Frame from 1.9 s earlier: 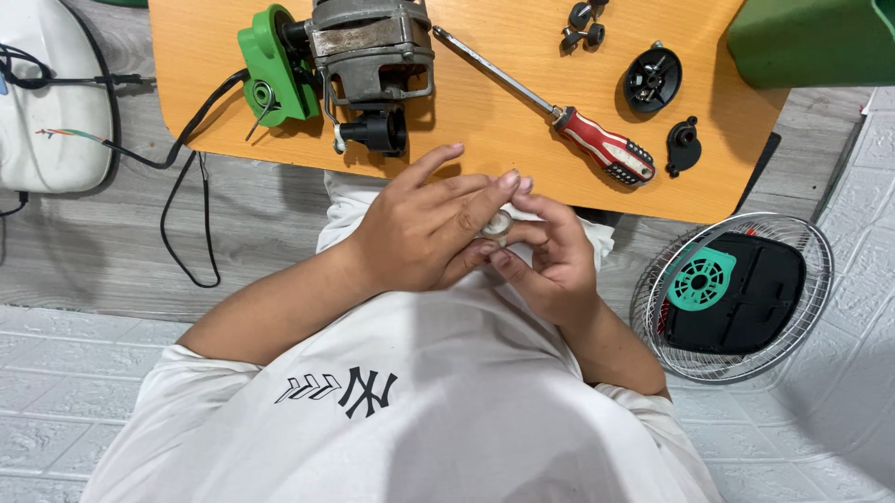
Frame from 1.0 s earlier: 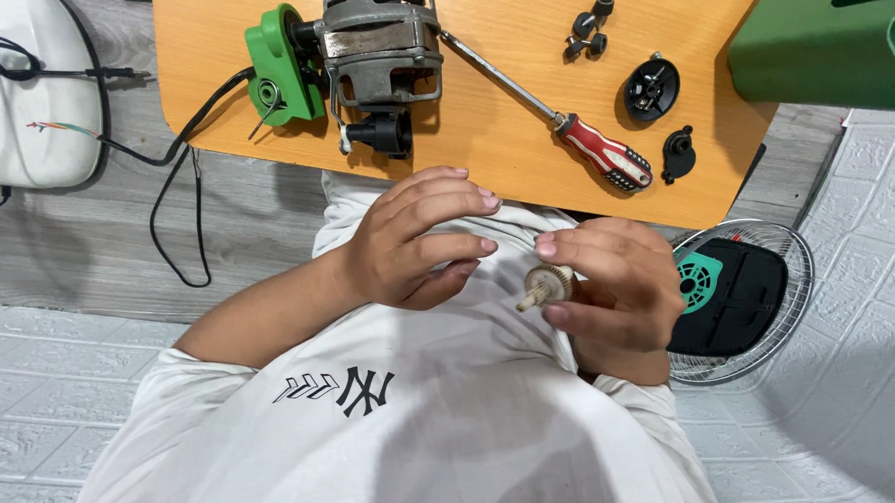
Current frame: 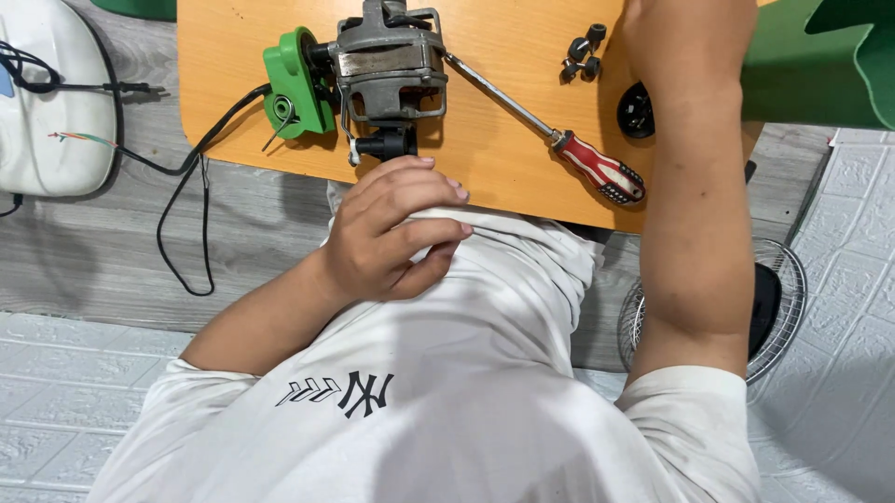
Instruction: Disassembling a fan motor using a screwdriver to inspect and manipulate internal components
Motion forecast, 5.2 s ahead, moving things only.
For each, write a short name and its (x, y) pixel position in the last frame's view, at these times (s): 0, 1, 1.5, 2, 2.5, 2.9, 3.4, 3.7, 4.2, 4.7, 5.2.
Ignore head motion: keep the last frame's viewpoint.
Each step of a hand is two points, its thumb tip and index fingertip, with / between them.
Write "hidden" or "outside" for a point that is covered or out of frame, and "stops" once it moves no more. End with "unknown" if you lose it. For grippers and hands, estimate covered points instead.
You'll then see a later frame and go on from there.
left hand: (457, 238)/(463, 228) (481, 287)/(486, 269) (474, 264)/(473, 237) (482, 252)/(452, 240) (488, 235)/(448, 224) (455, 224)/(470, 213) (473, 292)/(448, 291) (476, 282)/(469, 253) (497, 295)/(489, 269) (472, 233)/(446, 239) (468, 202)/(444, 224)

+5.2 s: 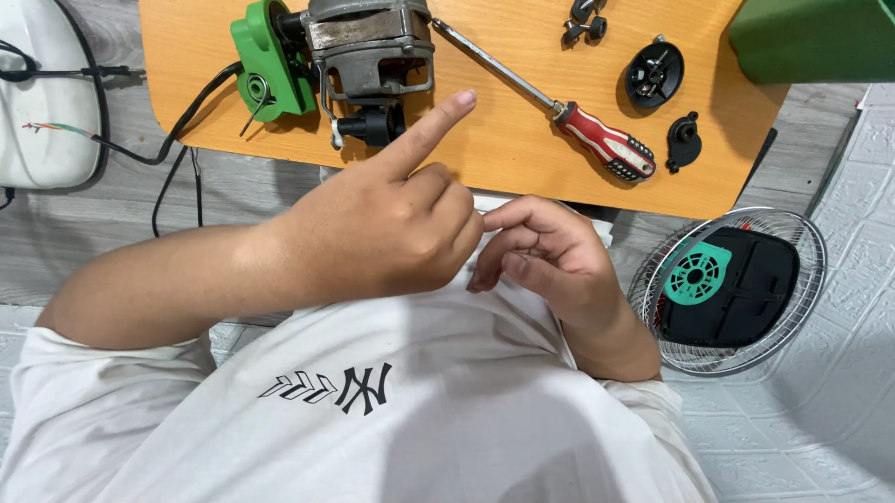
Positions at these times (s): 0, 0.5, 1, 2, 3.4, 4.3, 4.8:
left hand: (452, 186)/(427, 211) (473, 156)/(450, 169) (492, 277)/(485, 237) (304, 200)/(201, 74) (452, 286)/(460, 199) (448, 275)/(437, 209) (471, 293)/(466, 268)
right hand: (507, 263)/(485, 229) (522, 310)/(487, 208) (559, 320)/(515, 230) (528, 273)/(508, 241) (470, 262)/(469, 261) (488, 227)/(491, 221) (471, 260)/(490, 253)

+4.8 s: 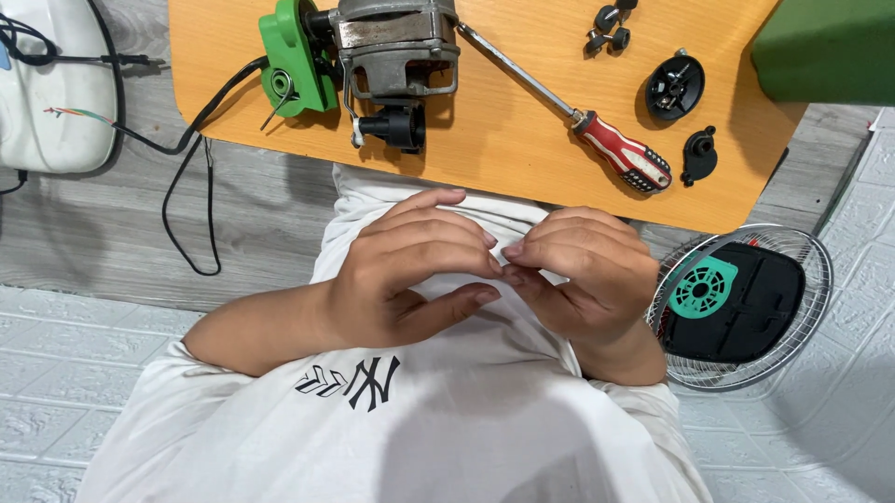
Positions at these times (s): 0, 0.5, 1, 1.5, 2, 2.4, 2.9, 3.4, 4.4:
grey fan motor with green bracket: (396, 39) (396, 39) (396, 39) (396, 39) (401, 38) (399, 40) (402, 58) (401, 67) (406, 64)
black gearbox housing: (397, 127) (397, 127) (397, 127) (397, 127) (401, 130) (401, 132) (394, 148) (389, 161) (371, 161)
left hand: (493, 298)/(491, 274) (483, 276)/(479, 263) (432, 223)/(433, 238) (437, 160)/(408, 27) (444, 124)/(422, 33) (408, 123)/(394, 107) (420, 159)/(385, 144) (411, 157)/(373, 163) (398, 165)/(375, 142)
right hand: (495, 266)/(515, 260) (485, 241)/(505, 241) (495, 237)/(498, 235) (573, 211)/(583, 198) (590, 185)/(603, 187) (582, 183)/(594, 188) (542, 184)/(554, 178) (396, 131)/(396, 22) (380, 109)/(381, 21)

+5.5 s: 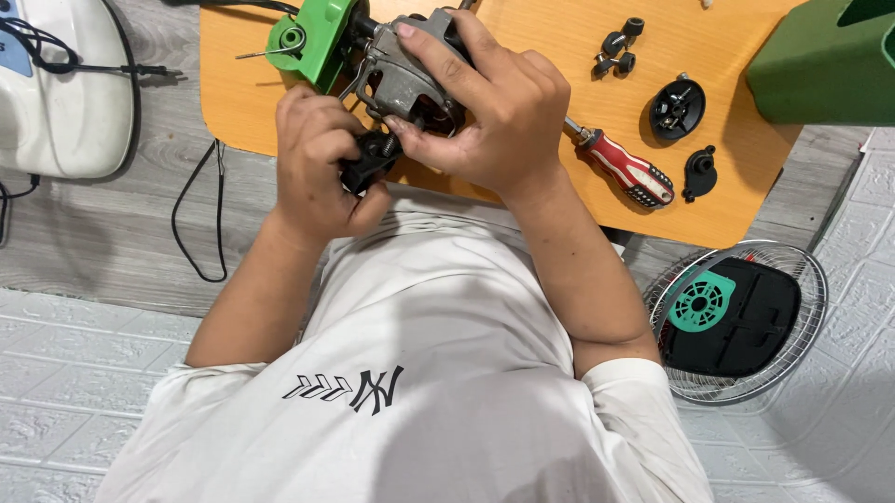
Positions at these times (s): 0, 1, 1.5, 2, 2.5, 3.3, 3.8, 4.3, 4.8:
grey fan motor with green bracket: (420, 75) (458, 19) (462, 23) (489, 22) (502, 38) (487, 46) (475, 115) (419, 184) (311, 72)
black gearbox housing: (368, 161) (442, 133) (436, 137) (448, 133) (458, 142) (456, 138) (457, 126) (458, 117) (459, 108)
left hand: (380, 168)/(352, 145) (434, 184)/(431, 152) (451, 203)/(454, 163) outside (358, 248)/(437, 226) (380, 478)/(447, 433) (421, 251)/(370, 89) (443, 288)/(424, 53) (270, 140)/(334, 3)
right hand: (385, 108)/(404, 29) (434, 22)/(486, 5) (441, 60)/outside (475, 50)/outside (492, 66)/outside (475, 80)/outside (449, 172)/outside (379, 234)/(281, 68) (532, 144)/(559, 15)

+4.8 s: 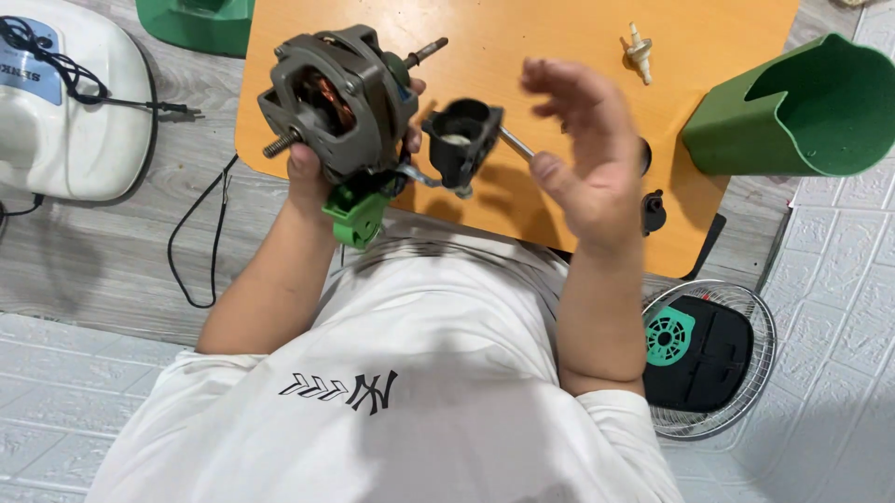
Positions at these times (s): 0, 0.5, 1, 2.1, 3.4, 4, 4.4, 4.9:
grey fan motor with green bracket: (340, 105) (386, 115) (392, 118) (414, 123) (416, 117) (420, 117) (418, 112) (430, 118)
black gearbox housing: (461, 140) (489, 139) (495, 140) (517, 129) (511, 110) (508, 107) (509, 104) (506, 99)
left hand: (304, 156)/(363, 54) (367, 157)/(398, 84) (388, 165)/(398, 110) (423, 175)/(391, 67) (414, 178)/(376, 69) (406, 176)/(380, 68) (357, 116)/(383, 67) (377, 144)/(396, 55)
right hand: (525, 165)/(546, 70) (479, 166)/(490, 116) (516, 166)/(517, 104) (492, 141)/(528, 124) (501, 143)/(539, 76) (512, 137)/(536, 76) (511, 140)/(546, 75) (497, 149)/(536, 82)

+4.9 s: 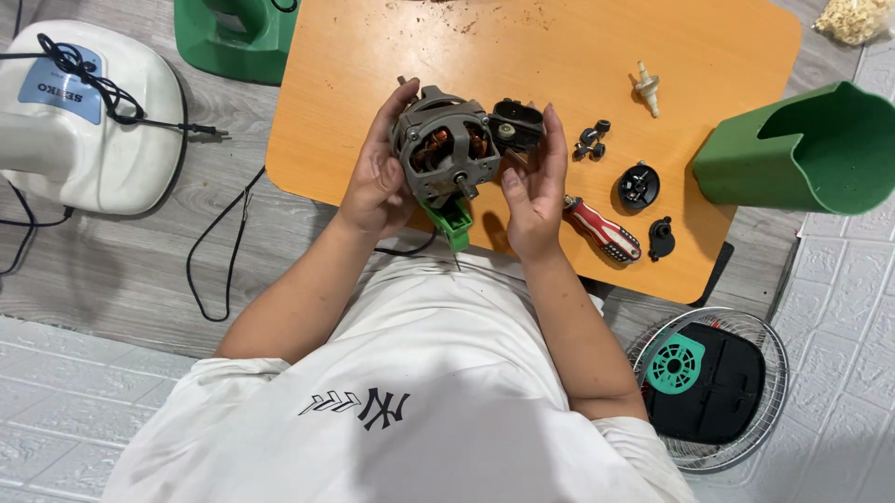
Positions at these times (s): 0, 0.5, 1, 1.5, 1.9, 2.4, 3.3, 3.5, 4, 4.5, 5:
grey fan motor with green bracket: (446, 144) (444, 144) (421, 94) (409, 92) (416, 97) (421, 97) (423, 99) (425, 99) (418, 96) (421, 96) (426, 98)
black gearbox housing: (516, 127) (509, 130) (475, 128) (465, 128) (470, 130) stops
left hand: (397, 166)/(415, 86) (391, 167)/(419, 81) (388, 128)/(377, 63) (394, 142)/(367, 61) (405, 140)/(376, 64) (408, 140)/(380, 65) (405, 135)/(383, 66) (409, 135)/(387, 65) (402, 136)/(376, 62) (407, 141)/(379, 66) (406, 130)/(383, 67)
right hand: (507, 173)/(545, 112) (496, 186)/(533, 124) (478, 187)/(498, 131) (481, 195)/(488, 162) (490, 289)/(468, 267) (453, 322)/(424, 295) (541, 268)/(549, 263) (513, 301)/(519, 265) (604, 294)/(622, 283) (502, 304)/(501, 269) (527, 315)/(529, 278)

